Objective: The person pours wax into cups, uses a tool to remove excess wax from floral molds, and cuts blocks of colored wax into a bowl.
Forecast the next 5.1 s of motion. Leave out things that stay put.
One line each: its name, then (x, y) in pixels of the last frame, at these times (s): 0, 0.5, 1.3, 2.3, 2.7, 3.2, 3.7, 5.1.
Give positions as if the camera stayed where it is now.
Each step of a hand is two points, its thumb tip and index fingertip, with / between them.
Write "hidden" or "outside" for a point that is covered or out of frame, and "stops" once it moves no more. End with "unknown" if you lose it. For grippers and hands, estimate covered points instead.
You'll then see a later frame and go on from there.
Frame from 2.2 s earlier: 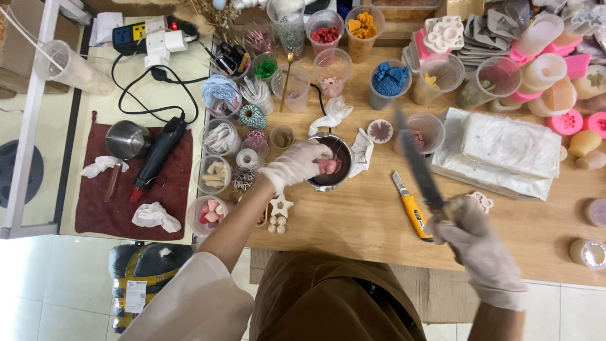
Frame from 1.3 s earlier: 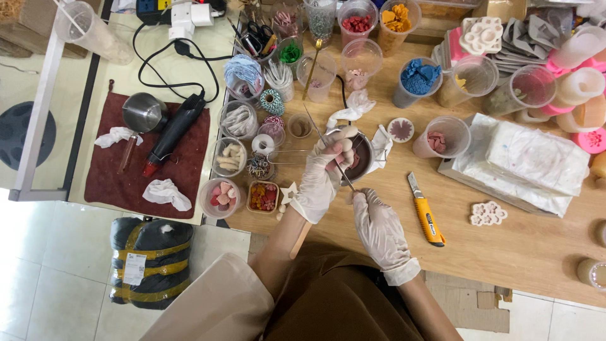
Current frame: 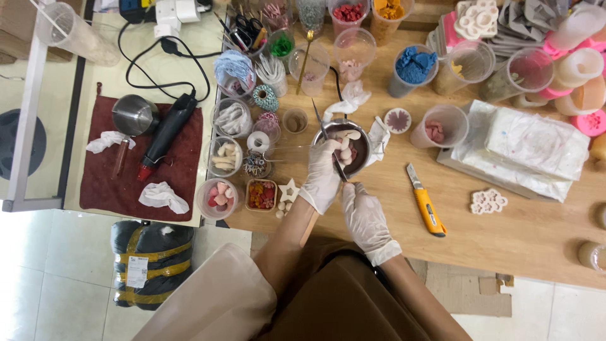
long steel knife: (338, 169) (342, 160) (340, 160) (338, 164) (349, 158) (344, 158) stops
left hand: (340, 144)/(344, 137) (315, 127)/(339, 128) (344, 141)/(352, 132) (339, 140)/(349, 135) (341, 137)/(344, 131) (322, 128)/(338, 125) (344, 132)/(352, 121) (347, 132)/(347, 136)
right hand: (347, 186)/(353, 188) (353, 179)/(351, 186) (350, 180)/(348, 184) (347, 181)/(350, 188) (359, 173)/(346, 192) (353, 177)/(343, 191) (347, 175)/(344, 189) (348, 173)/(346, 183)

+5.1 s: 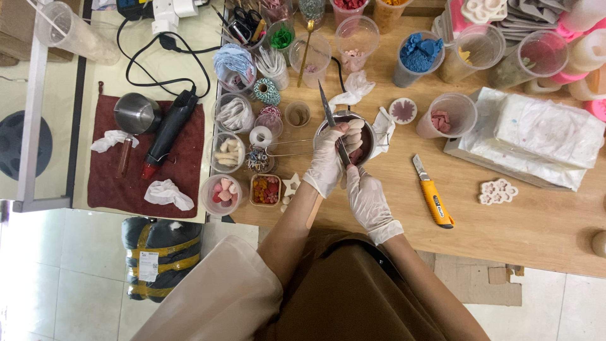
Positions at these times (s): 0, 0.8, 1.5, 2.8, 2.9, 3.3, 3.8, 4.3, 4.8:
long steel knife: (342, 152) (339, 153) (348, 149) (356, 148) (357, 148) (361, 151) (353, 158) (375, 160) (382, 159)
left hand: (349, 126)/(349, 131) (346, 132)/(357, 136) (332, 118)/(348, 122) (372, 166)/(346, 120) (373, 164)/(344, 121) (357, 150)/(334, 119) (353, 172)/(356, 145) (328, 114)/(323, 101) (343, 140)/(351, 131)
right hand: (351, 169)/(349, 179) (348, 169)/(350, 180) (357, 166)/(355, 179) (363, 169)/(357, 184) (365, 168)/(359, 182) (367, 163)/(369, 170) (362, 171)/(374, 167) (389, 176)/(383, 187) (399, 175)/(385, 190)

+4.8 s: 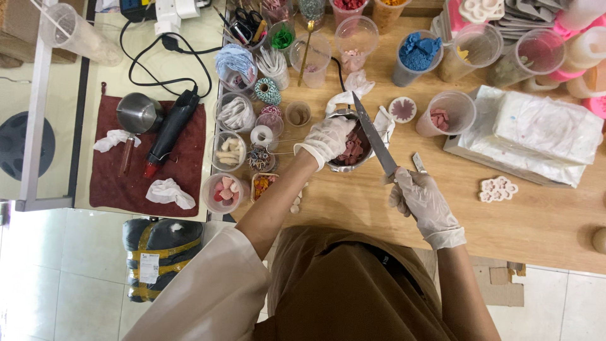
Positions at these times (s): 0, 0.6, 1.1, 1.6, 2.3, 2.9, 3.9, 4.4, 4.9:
long steel knife: (383, 154) (382, 150) (381, 152) (388, 155) (376, 150) (371, 143) (373, 139) (375, 135) (366, 130)
left hand: (344, 138)/(352, 128) (332, 140)/(336, 136) (337, 144)/(342, 133) (306, 122)/(326, 122) (341, 170)/(319, 119) (340, 166)/(318, 120) (343, 165)/(318, 119) (345, 167)/(320, 123) (348, 165)/(323, 126)
right hand: (400, 169)/(386, 185) (399, 167)/(385, 182) (397, 168)/(382, 183) (406, 170)/(404, 182) (390, 151)/(405, 161) (394, 141)/(400, 140) (393, 132)/(403, 129) (395, 129)/(401, 123) (380, 127)/(386, 127)

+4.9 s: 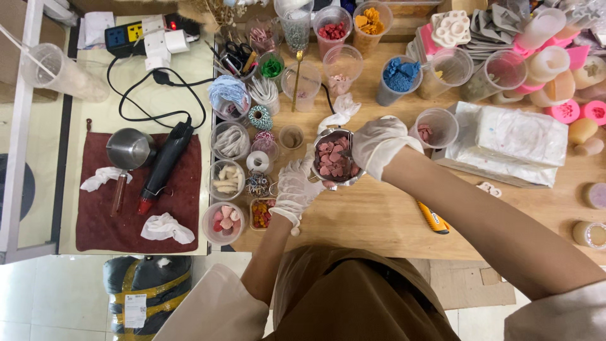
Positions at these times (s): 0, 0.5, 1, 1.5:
long steel knife: (351, 153) (354, 153) (357, 153) (384, 187)
right hand: (364, 150)/(370, 150) (357, 158)/(355, 148) (369, 153)/(375, 152) (404, 205)/(408, 199)

